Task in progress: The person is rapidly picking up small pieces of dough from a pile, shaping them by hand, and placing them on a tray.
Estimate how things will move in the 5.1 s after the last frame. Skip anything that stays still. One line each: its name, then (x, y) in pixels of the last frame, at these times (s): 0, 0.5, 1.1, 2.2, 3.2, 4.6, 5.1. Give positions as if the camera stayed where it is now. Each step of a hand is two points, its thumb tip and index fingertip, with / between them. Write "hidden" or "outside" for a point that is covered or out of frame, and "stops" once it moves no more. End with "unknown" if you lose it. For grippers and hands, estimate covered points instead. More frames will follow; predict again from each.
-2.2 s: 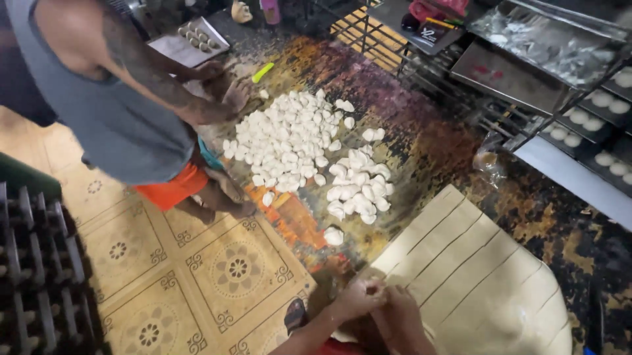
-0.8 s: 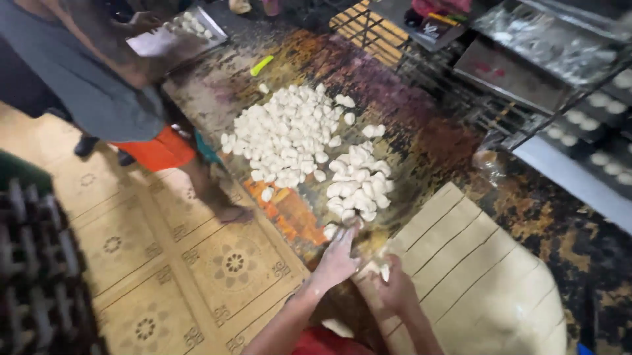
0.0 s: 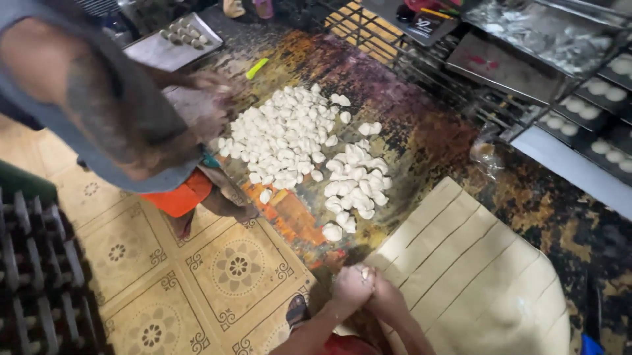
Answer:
dough strip: (367, 281) (350, 295) (363, 286) (350, 312) hidden hidden hidden
dough strip: (415, 223) (415, 223) (415, 223) (415, 223) (415, 223) (294, 210) (323, 232)
left hand: (370, 269)/(368, 280) (356, 238)/(348, 234) (367, 284)/(369, 273) (378, 230)/(363, 205) unknown
right hand: (356, 288)/(364, 273) (352, 293)/(350, 286) (367, 291)/(365, 281) (346, 313)/(352, 312) (374, 176)/(380, 172) unknown

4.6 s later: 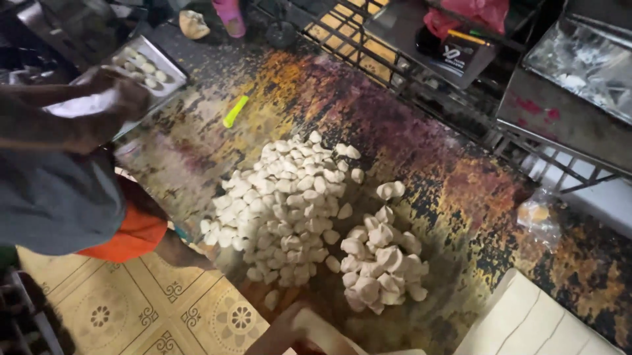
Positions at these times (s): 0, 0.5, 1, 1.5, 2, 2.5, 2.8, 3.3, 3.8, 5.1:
dough strip: (314, 325) outside outside outside outside outside outside outside outside outside
left hand: (307, 329)/(315, 310) outside outside outside outside outside outside outside outside outside

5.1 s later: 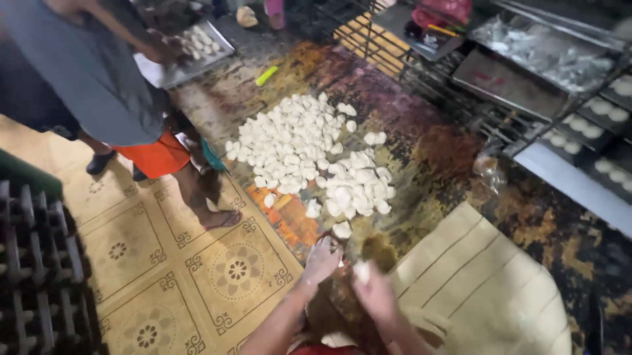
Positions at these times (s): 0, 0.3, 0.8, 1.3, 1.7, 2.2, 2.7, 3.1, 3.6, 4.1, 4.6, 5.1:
dough strip: (410, 316) (409, 313) (417, 313) (419, 311) (417, 318) (388, 303) (386, 317) (378, 288) (382, 296) (376, 288) (362, 286) (373, 301)
left hand: (338, 248)/(336, 247) (343, 265)/(348, 253) (366, 296)/(371, 284) (370, 272)/(365, 280) (368, 280)/(368, 246) (388, 302)/(390, 292) (390, 278)/(386, 284) (379, 284)/(374, 258) (384, 298)/(387, 284) (381, 277)/(376, 284) (366, 246)/(353, 220) (374, 298)/(377, 287)
right hand: (357, 279)/(363, 267) (352, 286)/(353, 278) (366, 300)/(360, 290) (364, 292)/(366, 294) (360, 275)/(366, 258) (382, 309)/(385, 305) (383, 294)/(390, 279) (368, 278)/(368, 260) (379, 310)/(382, 288) (369, 292)/(369, 285) (359, 296)/(355, 278) (377, 311)/(376, 297)

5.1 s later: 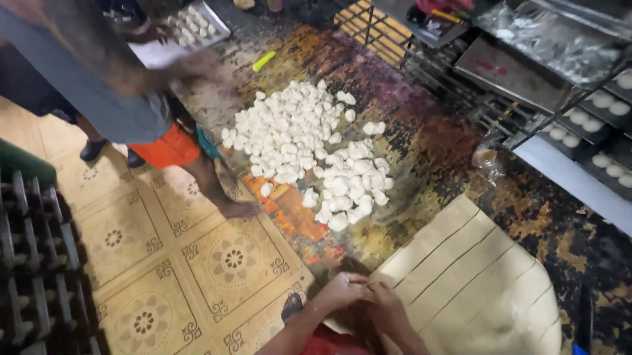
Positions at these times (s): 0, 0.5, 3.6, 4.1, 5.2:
dough strip: (428, 240) (428, 240) (404, 313) (377, 292) (430, 307)
left hand: (365, 288)/(368, 277) (365, 276)/(360, 284) (368, 309)/(369, 294) (370, 287)/(374, 280) (389, 235)/(381, 240)
right hand: (368, 301)/(367, 287) (353, 298)/(364, 271) (460, 295)/(460, 286) (367, 295)/(372, 290) (374, 307)/(375, 294)

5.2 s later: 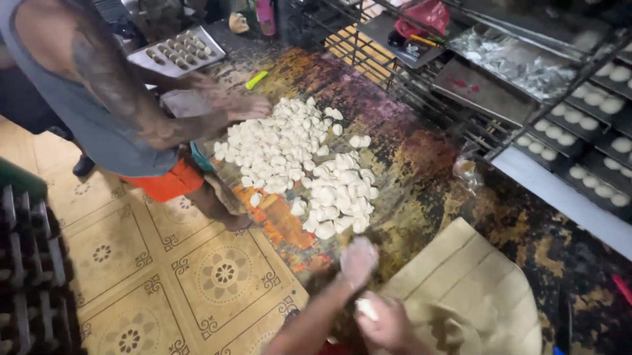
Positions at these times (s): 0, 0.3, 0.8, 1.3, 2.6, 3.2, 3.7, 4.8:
dough strip: (410, 311) (425, 307) (425, 310) (436, 320) (426, 332) (423, 329) (429, 327) (383, 339)
left hand: (374, 245)/(367, 250) (372, 302)/(377, 263) (377, 283)/(372, 293) (382, 257)/(362, 235) (386, 294)/(377, 263) (383, 299)/(384, 302) (380, 274)/(379, 282) (395, 302)/(385, 310)
right hand: (359, 315)/(360, 302) (365, 308)/(361, 278) (375, 301)/(372, 303) (378, 282)/(392, 269) (373, 287)/(381, 273) (377, 322)/(392, 298) (377, 318)/(382, 321) (388, 321)/(385, 312)

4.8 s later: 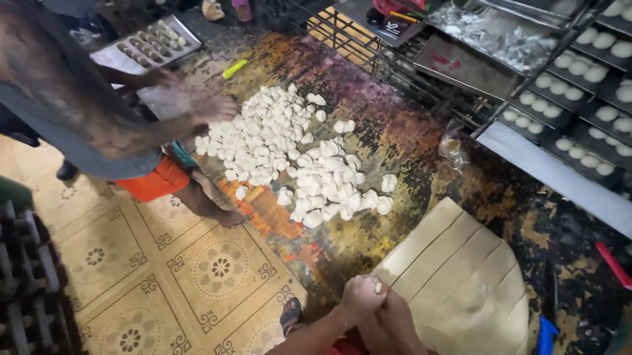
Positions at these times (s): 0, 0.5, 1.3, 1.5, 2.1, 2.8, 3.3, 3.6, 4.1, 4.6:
dough strip: (373, 320) (381, 284) (371, 298) (374, 296) (371, 316) (363, 301) (367, 298) (372, 290) (361, 290) (357, 279)
left hand: (384, 284)/(375, 293) (366, 234)/(359, 240) (369, 292)/(375, 283) (364, 290)/(372, 287) (381, 280)/(376, 285) (366, 283)/(368, 273) (373, 283)/(376, 281) (374, 281)/(376, 274) (365, 273)/(360, 284) (360, 229)/(338, 204)
right hand: (377, 303)/(374, 295) (377, 287)/(379, 278) (370, 298)/(373, 285) (366, 313)/(381, 285) (372, 293)/(375, 287) (358, 298)/(362, 273) (367, 306)/(372, 278) (369, 299)/(375, 291) (358, 296)/(361, 286) (347, 282)/(350, 274)

